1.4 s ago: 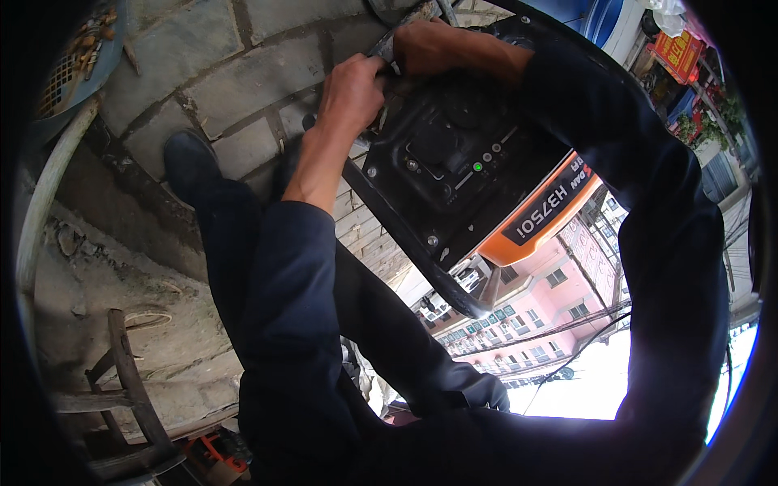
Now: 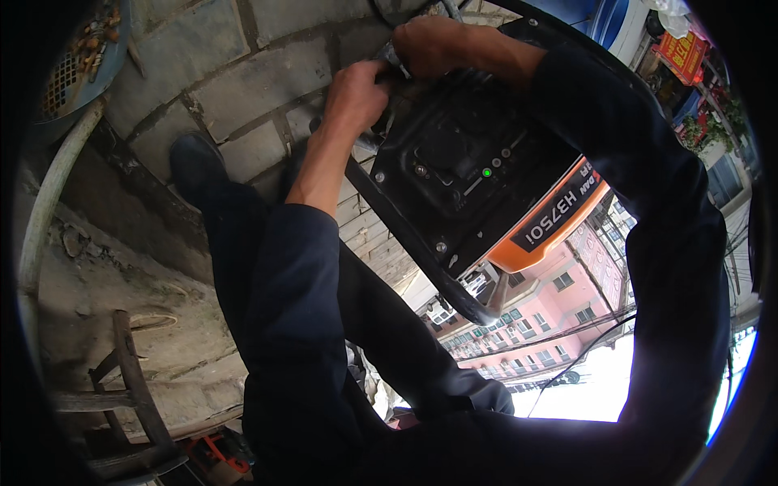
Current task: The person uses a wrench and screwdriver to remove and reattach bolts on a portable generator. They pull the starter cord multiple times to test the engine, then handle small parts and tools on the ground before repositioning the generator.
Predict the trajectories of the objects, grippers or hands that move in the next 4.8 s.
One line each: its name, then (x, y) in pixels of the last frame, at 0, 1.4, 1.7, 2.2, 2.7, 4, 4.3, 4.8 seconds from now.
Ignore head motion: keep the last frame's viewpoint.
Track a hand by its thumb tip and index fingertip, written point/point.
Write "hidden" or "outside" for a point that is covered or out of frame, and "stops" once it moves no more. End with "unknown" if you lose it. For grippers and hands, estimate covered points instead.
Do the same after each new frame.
left hand: (391, 81)/(395, 70) (195, 480)/(195, 475) (338, 477)/(324, 466) (465, 375)/(459, 370) (455, 311)/(452, 308) (513, 231)/(511, 225) (511, 193)/(510, 188) (519, 209)/(519, 204)
right hand: (415, 63)/(413, 57) (449, 374)/(444, 372) (366, 401)/(362, 402) (390, 374)/(387, 374) (435, 334)/(433, 334) (548, 222)/(546, 221) (552, 182)/(550, 182) (593, 144)/(592, 144)

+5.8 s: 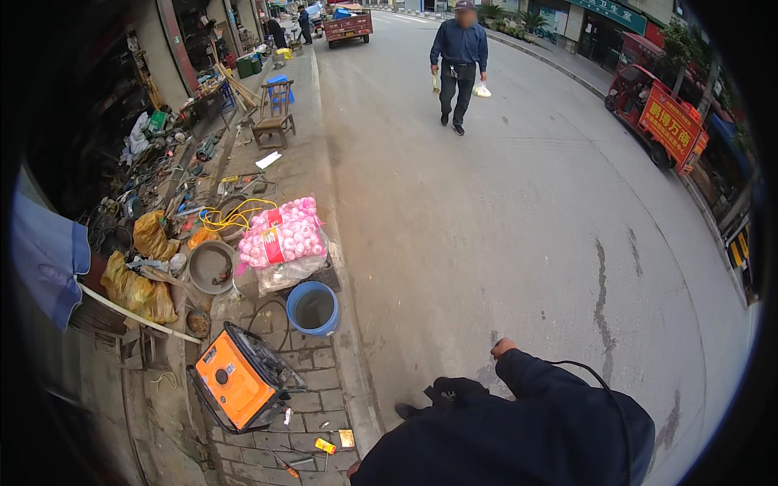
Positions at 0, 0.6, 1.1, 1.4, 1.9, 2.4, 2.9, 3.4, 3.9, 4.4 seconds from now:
left hand: (360, 449)/(362, 448) (376, 466)/(378, 462) (409, 467)/(412, 463) (413, 465)/(415, 461) (419, 464)/(422, 459) (391, 456)/(397, 454) (387, 461)/(392, 456) (397, 463)/(401, 457) (404, 460)/(408, 454) (403, 461)/(407, 454)
right hand: (494, 349)/(495, 351) (481, 333)/(481, 335) (468, 320)/(468, 322) stops

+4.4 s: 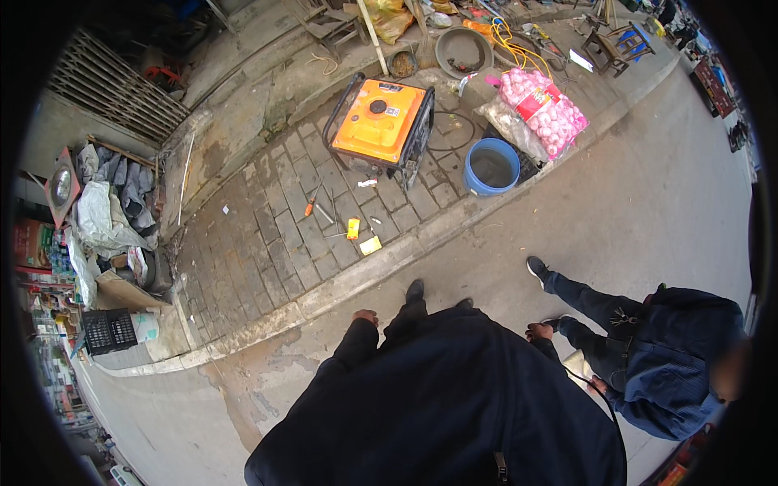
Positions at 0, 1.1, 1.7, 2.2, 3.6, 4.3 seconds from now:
left hand: (369, 309)/(378, 311) (372, 312)/(380, 313) (372, 317)/(379, 317) (371, 328)/(379, 328) (384, 270)/(386, 267) (347, 227)/(345, 225)
right hand: (529, 325)/(528, 325) (531, 324)/(530, 325) (532, 323)/(532, 323) (531, 318)/(530, 320) (422, 237)/(428, 234) (378, 224)/(381, 216)

